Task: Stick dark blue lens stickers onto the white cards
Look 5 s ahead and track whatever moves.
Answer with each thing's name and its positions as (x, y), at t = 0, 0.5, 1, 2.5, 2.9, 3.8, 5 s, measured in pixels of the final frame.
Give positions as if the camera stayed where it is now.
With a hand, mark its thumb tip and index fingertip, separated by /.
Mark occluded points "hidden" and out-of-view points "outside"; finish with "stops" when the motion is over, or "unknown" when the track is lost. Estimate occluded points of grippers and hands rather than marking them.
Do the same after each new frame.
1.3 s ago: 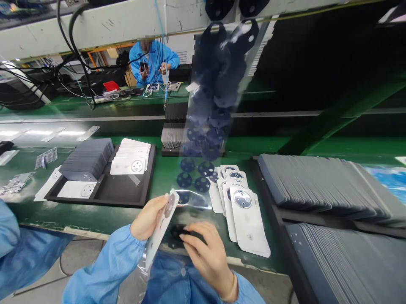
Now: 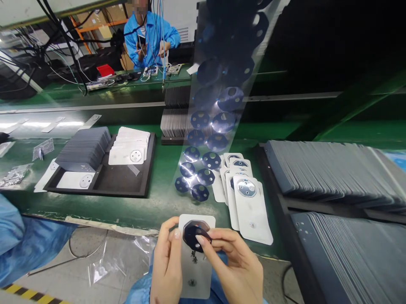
white card: (196, 257) (198, 257) (197, 255) (202, 254) (209, 221) (262, 206) (262, 206)
white card: (126, 156) (126, 156) (126, 156) (126, 156) (126, 156) (128, 153) (181, 224)
dark blue lens sticker: (195, 236) (198, 236) (198, 236) (202, 232) (203, 206) (256, 186) (256, 186)
clear plastic sticker backing strip: (218, 100) (218, 100) (218, 100) (218, 100) (218, 100) (221, 84) (220, 93)
left hand: (177, 229)/(181, 221) (178, 231)/(184, 221) (192, 236)/(194, 224) (197, 227)/(195, 221) (194, 218)/(184, 200) (135, 155)/(130, 149) (172, 204)/(171, 207)
right hand: (201, 236)/(207, 239) (202, 237)/(207, 237) (204, 236)/(207, 236) (209, 225)/(206, 223) (207, 233)/(218, 207) (199, 196)/(203, 175) unknown

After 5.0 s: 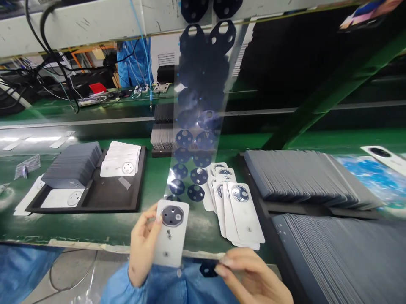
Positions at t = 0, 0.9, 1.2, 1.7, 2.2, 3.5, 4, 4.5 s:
white card: (169, 234) (187, 264) (186, 263) (187, 261) (185, 262) (227, 222) (245, 214) (248, 215)
white card: (118, 168) (118, 168) (118, 168) (118, 168) (118, 168) (118, 168) (118, 166) (122, 191)
dark blue lens sticker: hidden (189, 244) (189, 244) (189, 241) (185, 240) (225, 203) (242, 195) (242, 195)
left hand: (163, 215)/(163, 219) (177, 244)/(179, 250) (177, 242)/(178, 248) (178, 241)/(178, 247) (185, 245)/(178, 250) (151, 197)/(153, 203) (128, 172)/(122, 160) (131, 172)/(133, 173)

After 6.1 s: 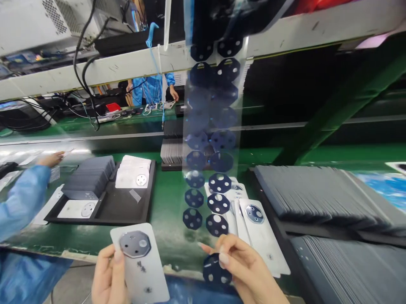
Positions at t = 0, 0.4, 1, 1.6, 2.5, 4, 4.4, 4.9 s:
white card: (141, 264) (188, 278) (199, 282) (199, 282) (198, 282) (218, 261) (252, 232) (254, 228)
white card: (132, 180) (132, 180) (132, 180) (132, 180) (132, 180) (132, 180) (133, 179) (137, 171)
dark blue lens sticker: (217, 269) (199, 263) (195, 259) (195, 258) (193, 258) (215, 245) (247, 210) (249, 209)
left hand: (124, 250)/(124, 248) (172, 257)/(172, 260) (179, 258)/(177, 257) (180, 258)/(177, 256) (185, 258)/(183, 256) (204, 245)/(209, 248) (146, 184)/(142, 170) (141, 169)/(136, 168)
right hand: (220, 248)/(223, 256) (205, 255)/(211, 258) (203, 259)/(209, 263) (202, 255)/(208, 258) (201, 250)/(214, 232) (212, 267)/(219, 235) (247, 226)/(250, 208) (243, 231)/(246, 210)

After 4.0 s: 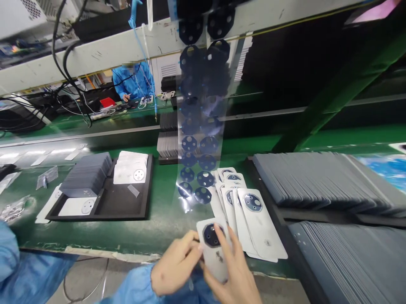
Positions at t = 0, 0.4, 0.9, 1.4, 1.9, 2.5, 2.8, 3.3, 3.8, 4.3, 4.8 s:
white card: (216, 249) (249, 219) (251, 216) (254, 222) stops
white card: (129, 175) (129, 174) (132, 167) (177, 196) (191, 271) (178, 287) (172, 288) (171, 287) (162, 260) (194, 280) (197, 283)
dark blue lens sticker: (213, 235) (244, 199) stops
dark blue lens sticker: (203, 195) (203, 195) (203, 195) (201, 196) hidden hidden hidden hidden (209, 287) (196, 263) (198, 262)
clear plastic sticker backing strip: (202, 117) (202, 117) (202, 117) (201, 117) (211, 136) (199, 146) (198, 149) (199, 151) (193, 143) stops
left hand: (200, 236)/(206, 238) (142, 179)/(138, 166) (136, 164)/(131, 163) (182, 174)/(180, 179) (195, 244)/(189, 258) (185, 259)/(184, 278) (185, 260)/(182, 272) (184, 261)/(182, 274) (159, 237)/(161, 246) (179, 252)/(184, 248) (182, 254)/(191, 250)
right hand: (210, 256)/(216, 225) (244, 214)/(247, 196) (239, 220)/(242, 200) (194, 197)/(193, 178) (215, 238)/(227, 215) (201, 287)/(197, 268) (210, 293)/(194, 285) (211, 296)/(191, 280) (214, 281)/(221, 285) (200, 260)/(208, 264) (200, 257)/(208, 264)

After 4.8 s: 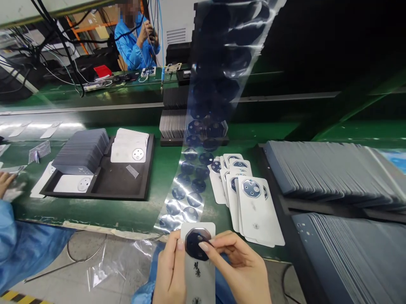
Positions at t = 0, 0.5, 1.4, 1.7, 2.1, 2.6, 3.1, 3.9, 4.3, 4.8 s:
white card: (197, 266) (198, 266) (202, 267) (203, 269) (206, 253) (262, 212) stops
white card: (128, 155) (128, 155) (128, 155) (128, 155) (128, 155) (129, 155) (129, 154) (167, 233) (172, 231) (171, 232)
dark blue lens sticker: (198, 245) (198, 244) (202, 243) (204, 248) (204, 225) (260, 194) stops
left hand: (183, 238)/(191, 234) (182, 239)/(190, 232) (202, 248)/(196, 237) (206, 250)/(197, 240) (183, 225)/(185, 217) (134, 161)/(130, 145) (129, 153)/(124, 150) (173, 211)/(175, 215) (178, 211)/(179, 214) (177, 212)/(179, 215)
right hand: (203, 243)/(210, 249) (203, 242)/(211, 250) (204, 237)/(219, 217) (215, 231)/(207, 232) (214, 231)/(209, 224) (253, 210)/(290, 190) (184, 245)/(174, 237) (183, 245)/(177, 235) (190, 245)/(181, 241) (191, 246)/(181, 242)

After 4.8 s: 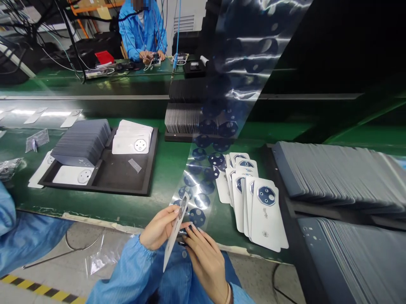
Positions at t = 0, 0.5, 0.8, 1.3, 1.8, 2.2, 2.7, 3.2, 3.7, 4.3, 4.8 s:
white card: (176, 231) (176, 230) (180, 232) (217, 266) (226, 278) (227, 270) (224, 261) (228, 256) (231, 269) (224, 254) (274, 217)
dark blue lens sticker: hidden (184, 256) (203, 272) (223, 244) (223, 246) (223, 242) (222, 237) (223, 235) (223, 244) (211, 227) hidden
left hand: (182, 210)/(182, 213) (182, 211)/(182, 213) (181, 208)/(178, 213) (193, 232)/(193, 228) (200, 240)/(202, 230) (204, 238)/(208, 230) (204, 236)/(205, 228) (209, 239)/(207, 227) (220, 252)/(207, 239) (195, 229)/(199, 233) (142, 154)/(138, 140)
right hand: (193, 244)/(184, 239) (193, 267)/(184, 267) (206, 269)/(209, 274) (226, 241)/(235, 242) (227, 241)/(238, 247) (227, 238)/(237, 244) (226, 234)/(236, 240) (224, 237)/(233, 242) (219, 233)/(225, 226) (215, 230)/(210, 233) (256, 203)/(278, 187)

